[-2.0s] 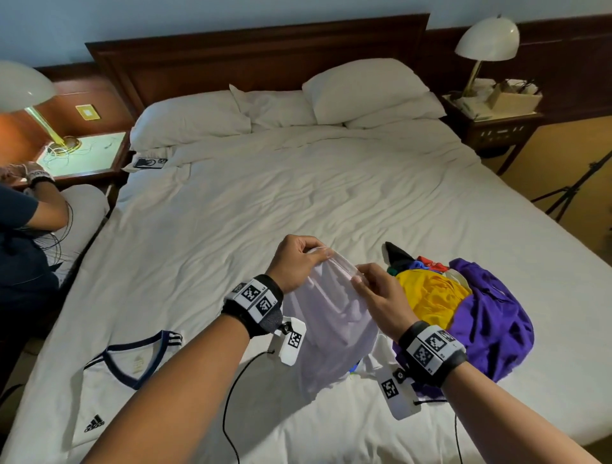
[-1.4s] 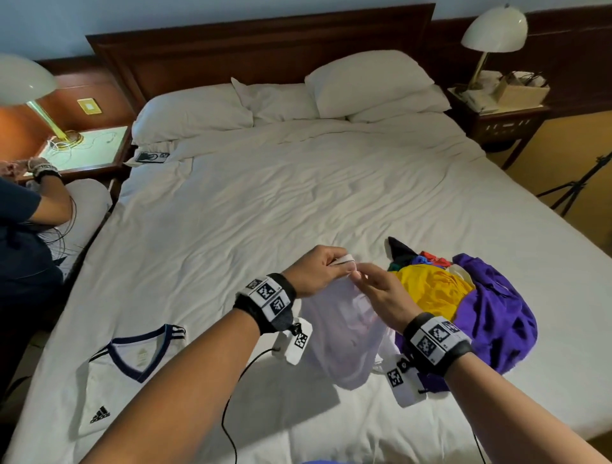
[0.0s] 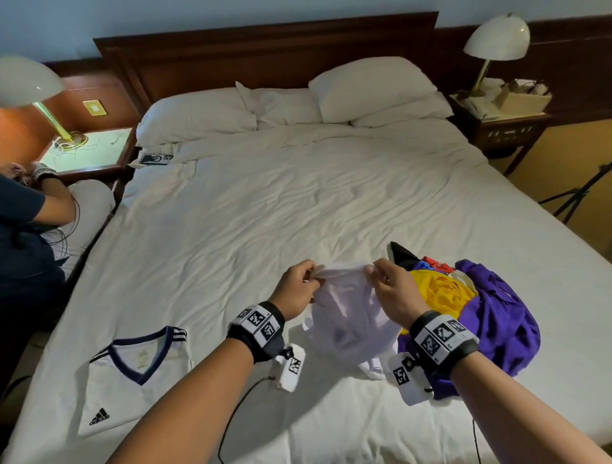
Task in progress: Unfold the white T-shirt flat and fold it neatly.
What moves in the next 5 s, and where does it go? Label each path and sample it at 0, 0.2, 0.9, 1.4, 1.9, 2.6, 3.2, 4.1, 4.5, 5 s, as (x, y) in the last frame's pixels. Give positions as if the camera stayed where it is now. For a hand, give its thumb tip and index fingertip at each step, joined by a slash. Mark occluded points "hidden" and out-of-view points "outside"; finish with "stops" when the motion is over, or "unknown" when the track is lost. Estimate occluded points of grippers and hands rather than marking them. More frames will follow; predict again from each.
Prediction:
white T-shirt: (350, 318) (352, 328) (333, 317) (333, 256) (326, 124) (313, 268) (312, 279) (313, 274) (311, 312) (309, 329)
left hand: (315, 282)/(319, 282) (343, 290)/(352, 284) (289, 281)/(283, 285) (266, 197)/(264, 198) (258, 72)/(256, 72) (243, 330)/(239, 327) (223, 369)/(228, 366) (238, 339)/(238, 352) (213, 390)/(216, 396) (213, 398)/(214, 414)
right hand: (366, 265)/(369, 279) (349, 273)/(353, 287) (384, 283)/(380, 281) (387, 194)/(388, 193) (409, 73)/(410, 68) (383, 312)/(385, 308) (402, 362)/(401, 357) (390, 347)/(396, 348) (404, 385)/(410, 394) (381, 394)/(397, 386)

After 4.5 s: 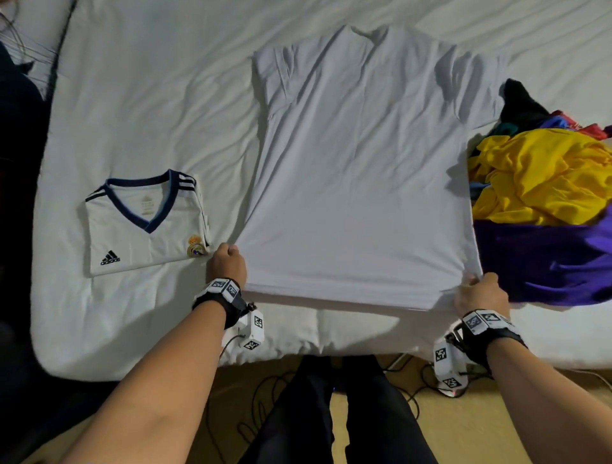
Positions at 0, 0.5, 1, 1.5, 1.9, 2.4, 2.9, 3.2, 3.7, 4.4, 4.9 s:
white T-shirt: (365, 172) (359, 195) (357, 191) (354, 185) (360, 188) (358, 181) (358, 187) (357, 185) (358, 178) (353, 163) (346, 162)
left hand: (231, 249)/(236, 255) (232, 258)/(234, 271) (234, 240)/(232, 249) (326, 244)/(322, 210) (258, 263)/(246, 239) (303, 266)/(292, 239) (326, 226)/(319, 199) (330, 196)/(321, 168) (340, 139)/(329, 111) (345, 91)/(344, 69) (301, 66)/(295, 43)
right hand: (475, 279)/(479, 290) (442, 285)/(465, 279) (363, 266)/(383, 245) (341, 248)/(349, 219) (421, 278)/(438, 260) (395, 280)/(410, 257) (366, 238)/(375, 214) (369, 211)/(379, 186) (373, 149)/(387, 128) (359, 101)/(367, 79) (352, 93)/(367, 72)

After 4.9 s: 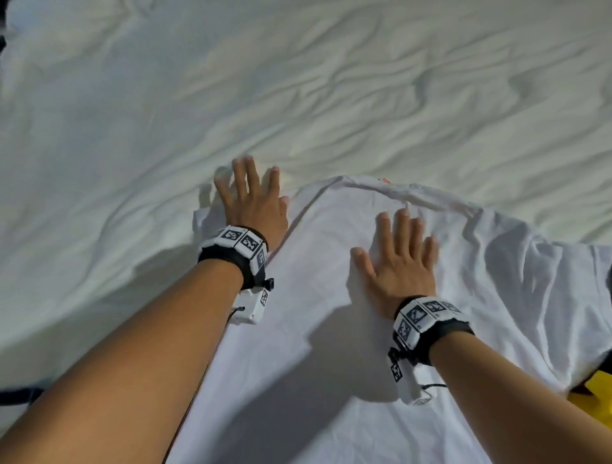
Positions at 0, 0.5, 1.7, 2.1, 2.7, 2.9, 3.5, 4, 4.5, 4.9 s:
white T-shirt: (349, 368) (362, 374) (335, 389) (338, 372) (332, 376) (334, 383) (359, 411) (371, 419) (371, 423) (358, 408)
left hand: (284, 199)/(275, 165) (225, 252)/(215, 244) (152, 238)/(129, 215) (206, 215)/(205, 207) (291, 259)/(298, 220) (261, 225)/(246, 191) (413, 298)/(407, 250) (428, 303)/(418, 259) (428, 303)/(418, 258) (412, 298)/(406, 257)
right hand: (360, 249)/(385, 216) (278, 281)/(306, 244) (281, 267)/(304, 239) (332, 185)/(338, 174) (303, 263)/(307, 225) (342, 252)/(364, 219) (527, 289)/(537, 265) (607, 281)/outside outside (439, 293)/(452, 256)

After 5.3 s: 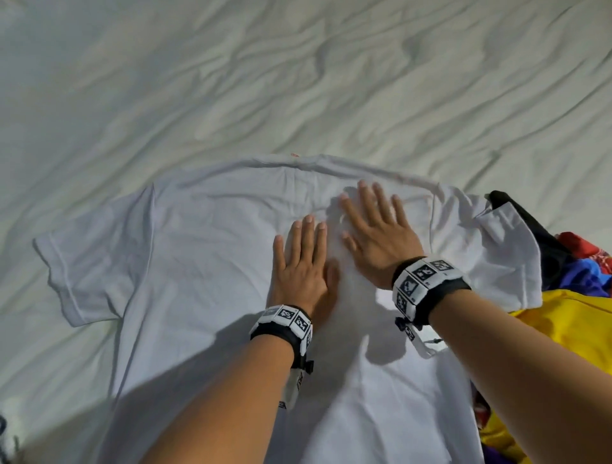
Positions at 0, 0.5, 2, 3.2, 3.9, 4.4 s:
white T-shirt: (296, 359) (290, 354) (289, 403) (290, 377) (265, 406) (238, 389)
left hand: (329, 260)/(316, 226) (329, 257)/(314, 223) outside (464, 339)/(439, 321) (380, 334)/(380, 346) (298, 334)/(299, 334)
right hand: (347, 229)/(352, 192) (355, 235)/(375, 200) outside/(341, 458) (489, 223)/(518, 223) (435, 182)/(431, 180) (295, 179)/(295, 186)

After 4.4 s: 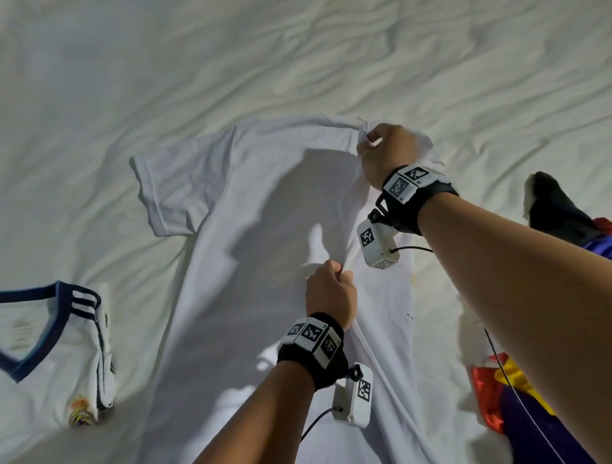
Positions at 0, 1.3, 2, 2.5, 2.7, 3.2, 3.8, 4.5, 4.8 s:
white T-shirt: (292, 306) (297, 337) (293, 318) (293, 323) (296, 317) (295, 318) (299, 310) (303, 293) (301, 294)
left hand: (347, 271)/(345, 272) (315, 440)/(312, 453) (318, 446)/(307, 446) (340, 436)/(336, 397) (343, 426)/(348, 379) (330, 365)/(329, 329) (366, 205)/(345, 186) (307, 195)/(302, 188) (312, 187)/(302, 197)
right hand: (367, 133)/(365, 141) outside (387, 441)/(407, 422) (378, 439)/(396, 384) (370, 421)/(383, 372) (380, 367)/(393, 329) (403, 218)/(408, 200) (400, 131)/(394, 117) (381, 172)/(393, 146)

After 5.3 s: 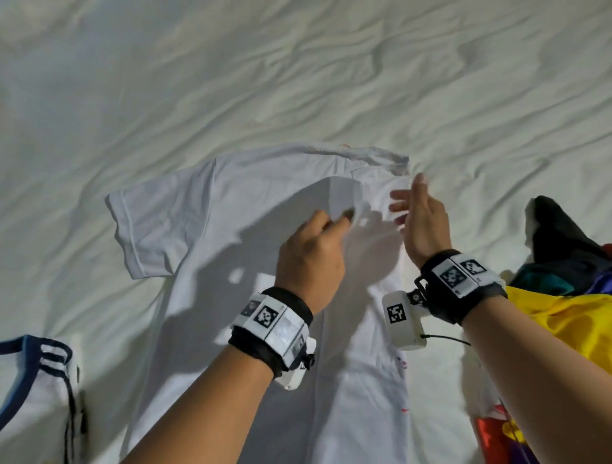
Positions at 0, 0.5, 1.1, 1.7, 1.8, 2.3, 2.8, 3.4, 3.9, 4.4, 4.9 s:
white T-shirt: (287, 340) (285, 347) (287, 346) (288, 344) (288, 344) (288, 345) (287, 342) (286, 332) (285, 336) (291, 336) (297, 326)
left hand: (330, 236)/(346, 218) (320, 308)/(335, 299) (347, 314)/(335, 315) (293, 293)/(292, 283) (290, 295)/(295, 289) (297, 281)/(297, 289) (341, 268)/(324, 231) (340, 271)/(321, 235) (338, 272)/(320, 238) (209, 294)/(187, 273) (190, 272)/(184, 279)
right hand: (427, 174)/(391, 196) (391, 264)/(394, 261) (406, 289)/(404, 284) (406, 281)/(408, 285) (402, 280)/(407, 285) (398, 275)/(399, 283) (402, 197)/(414, 197) (363, 228)/(373, 195) (378, 213)/(388, 181) (262, 221)/(277, 216) (203, 176)/(215, 154)

